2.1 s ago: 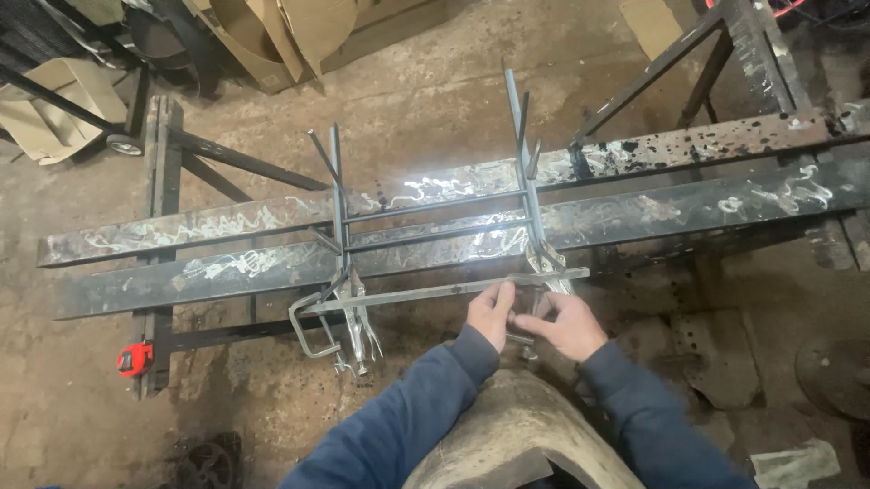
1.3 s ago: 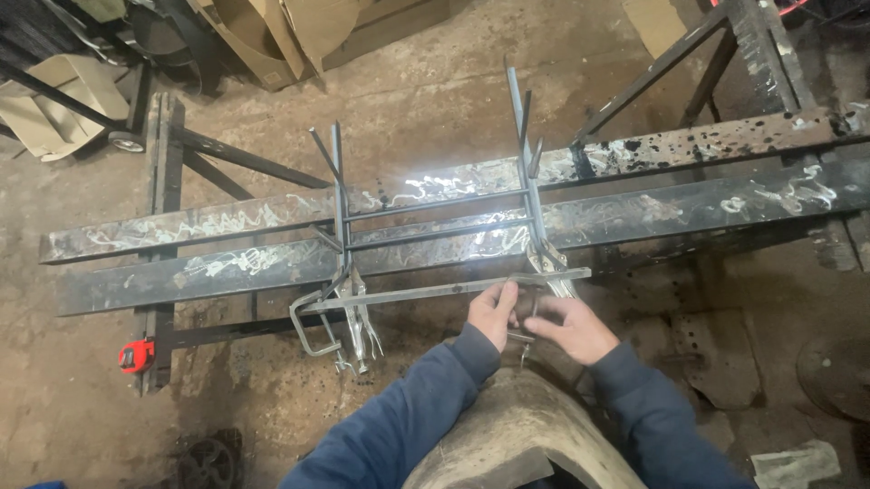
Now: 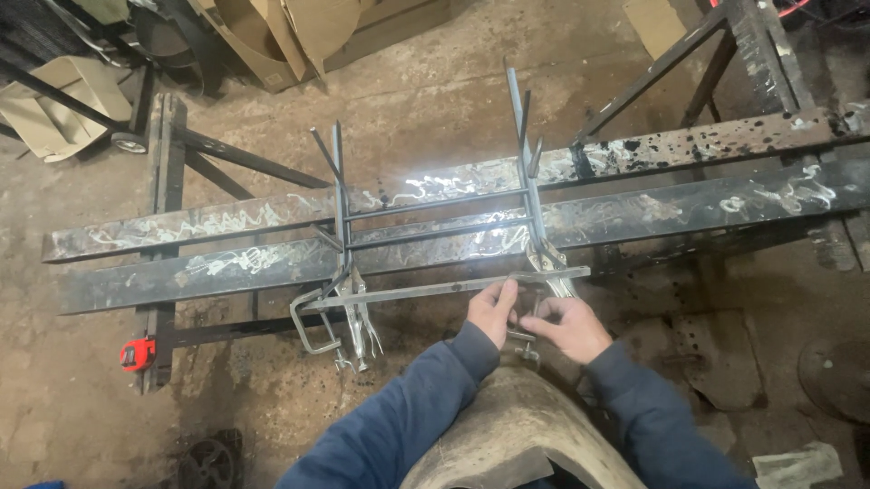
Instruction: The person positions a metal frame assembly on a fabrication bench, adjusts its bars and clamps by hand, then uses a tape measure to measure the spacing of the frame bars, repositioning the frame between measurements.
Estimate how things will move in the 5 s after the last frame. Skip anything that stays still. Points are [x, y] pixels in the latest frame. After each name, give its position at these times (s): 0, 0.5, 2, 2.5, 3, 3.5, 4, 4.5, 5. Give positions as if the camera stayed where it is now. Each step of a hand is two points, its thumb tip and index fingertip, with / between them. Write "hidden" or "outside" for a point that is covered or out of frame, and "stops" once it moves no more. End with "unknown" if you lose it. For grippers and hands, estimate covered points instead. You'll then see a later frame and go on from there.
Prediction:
steel C-clamp: [533, 316] [534, 317] [548, 329] [588, 313] [589, 314] [577, 305] [573, 304] stops
straight square steel bar: [447, 288] [449, 286] [444, 295] [443, 296] [442, 298] [441, 298] stops
left hand: [513, 283]/[525, 289] [515, 284]/[525, 289] [530, 305]/[531, 296] [521, 297]/[532, 292] [520, 297]/[529, 293] [519, 298]/[530, 294] [539, 309]/[536, 286] [547, 310]/[540, 294] [549, 311]/[536, 296]
right hand: [526, 324]/[536, 326] [528, 323]/[529, 321] [533, 340]/[557, 312] [587, 345]/[590, 331] [592, 330]/[585, 323] [581, 315]/[577, 300] [584, 305]/[580, 288] [579, 305]/[571, 298] [577, 308]/[568, 299]

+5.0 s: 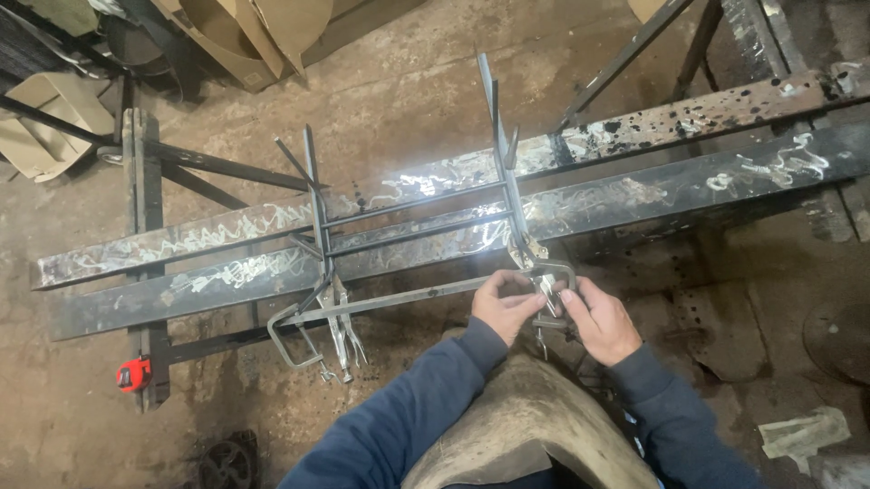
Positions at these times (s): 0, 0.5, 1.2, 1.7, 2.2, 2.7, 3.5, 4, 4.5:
right hand: [567, 294]/[558, 284] [568, 294]/[559, 283] [568, 293]/[561, 285] [567, 294]/[562, 280] [576, 290]/[572, 275] [573, 283]/[575, 276] [566, 269]/[574, 242] stops

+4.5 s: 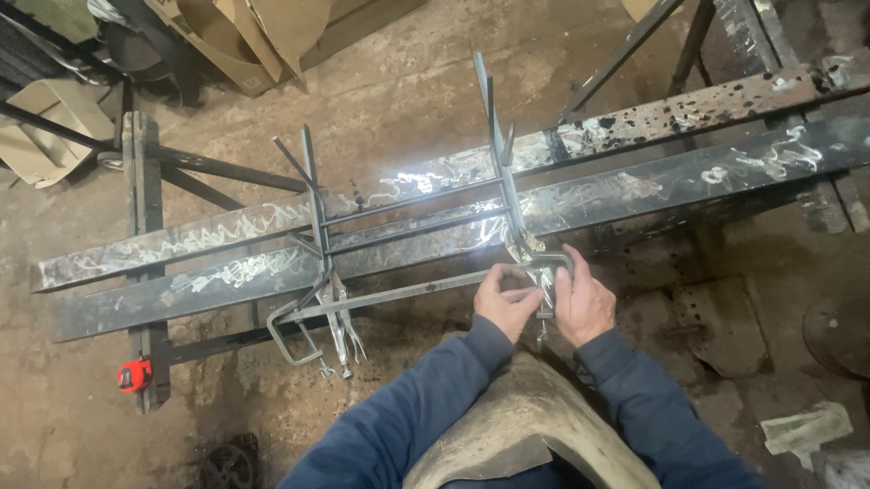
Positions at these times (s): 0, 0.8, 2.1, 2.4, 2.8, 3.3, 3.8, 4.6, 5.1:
left hand: [540, 293]/[523, 276] [544, 295]/[524, 273] [523, 297]/[513, 300] [536, 271]/[534, 256] [534, 268]/[534, 264] [533, 270]/[534, 265] [534, 270]/[535, 266] [540, 301]/[546, 290] [540, 303]/[541, 298]

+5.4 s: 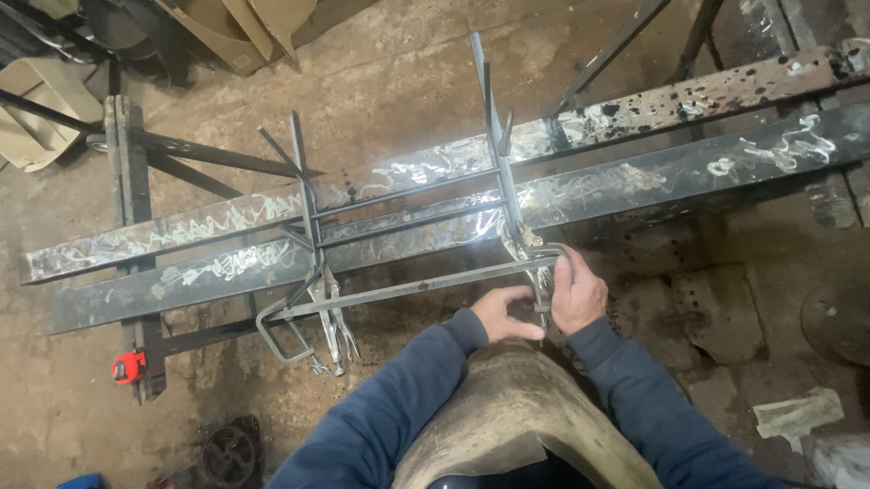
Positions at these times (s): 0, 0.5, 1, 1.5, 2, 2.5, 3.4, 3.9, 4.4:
left hand: [539, 333]/[546, 300] [543, 341]/[546, 316] [553, 340]/[537, 320] [556, 343]/[536, 326] [553, 331]/[538, 327] [553, 327]/[533, 329] [544, 332]/[556, 310] [536, 327]/[532, 306] [305, 340]/[293, 350]
right hand: [560, 257]/[558, 244] [562, 259]/[559, 244] [562, 258]/[556, 245] [560, 258]/[557, 245] [558, 259]/[556, 245] [558, 257]/[555, 245] [563, 256]/[560, 244] [536, 261]/[557, 247] [550, 261]/[586, 231]

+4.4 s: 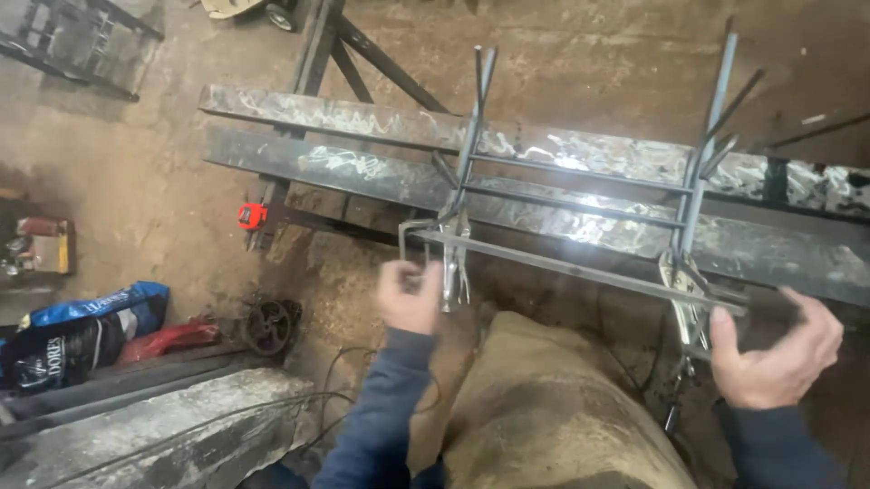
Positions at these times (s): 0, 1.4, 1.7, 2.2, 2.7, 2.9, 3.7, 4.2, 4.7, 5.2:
red tape measure: [253, 216] [253, 216] [253, 216] [253, 216] [253, 216] [253, 216] [253, 216] [288, 211] [282, 217] [275, 274]
left hand: [436, 267]/[419, 270] [415, 245]/[424, 243] [408, 243]/[415, 241] [395, 248]/[401, 243] [392, 248]/[398, 242] [396, 248]/[402, 242] [387, 259]/[386, 250] [310, 225]/[278, 193] [298, 229]/[277, 207] [255, 265]/[271, 261]
right hand: [721, 320]/[782, 311] [534, 334]/[547, 327] [614, 329]/[618, 319] [578, 351]/[581, 342] [567, 349]/[572, 341] [562, 349]/[569, 340] [549, 353]/[558, 333] [553, 384]/[574, 364] [543, 371]/[562, 351] [520, 344]/[526, 317]

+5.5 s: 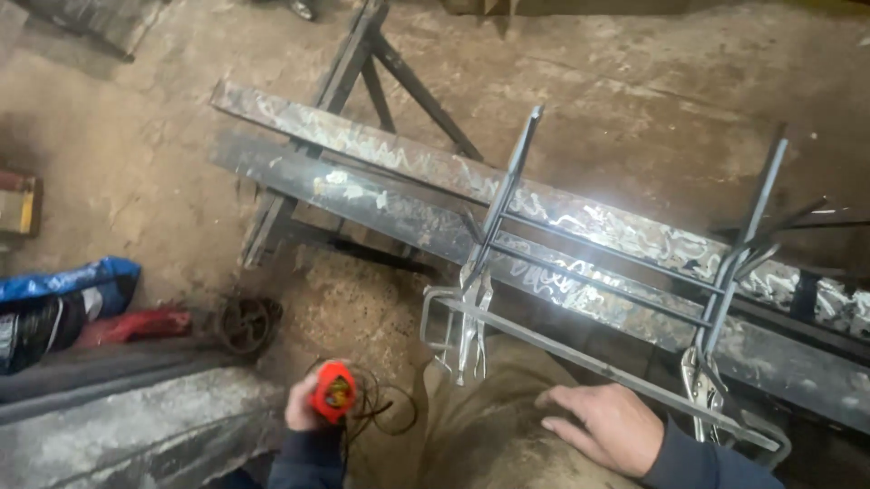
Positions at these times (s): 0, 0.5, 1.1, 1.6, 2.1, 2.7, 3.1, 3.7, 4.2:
red tape measure: [333, 391] [494, 477] outside [474, 420] [478, 398] [481, 394] stops
left hand: [309, 377]/[340, 359] [503, 485]/[508, 423] outside/[419, 481] [491, 424]/[474, 399] [490, 403]/[475, 392] [495, 398]/[480, 396] [492, 397]/[477, 381] [488, 386]/[469, 368] [488, 382]/[465, 364]
right hand: [551, 426]/[544, 403] [515, 460]/[530, 452] [631, 295]/[626, 292] [602, 279]/[604, 252] [631, 267]/[632, 257] [612, 272]/[610, 259] [635, 244]/[634, 235] [580, 272]/[578, 264] [580, 271]/[578, 264]

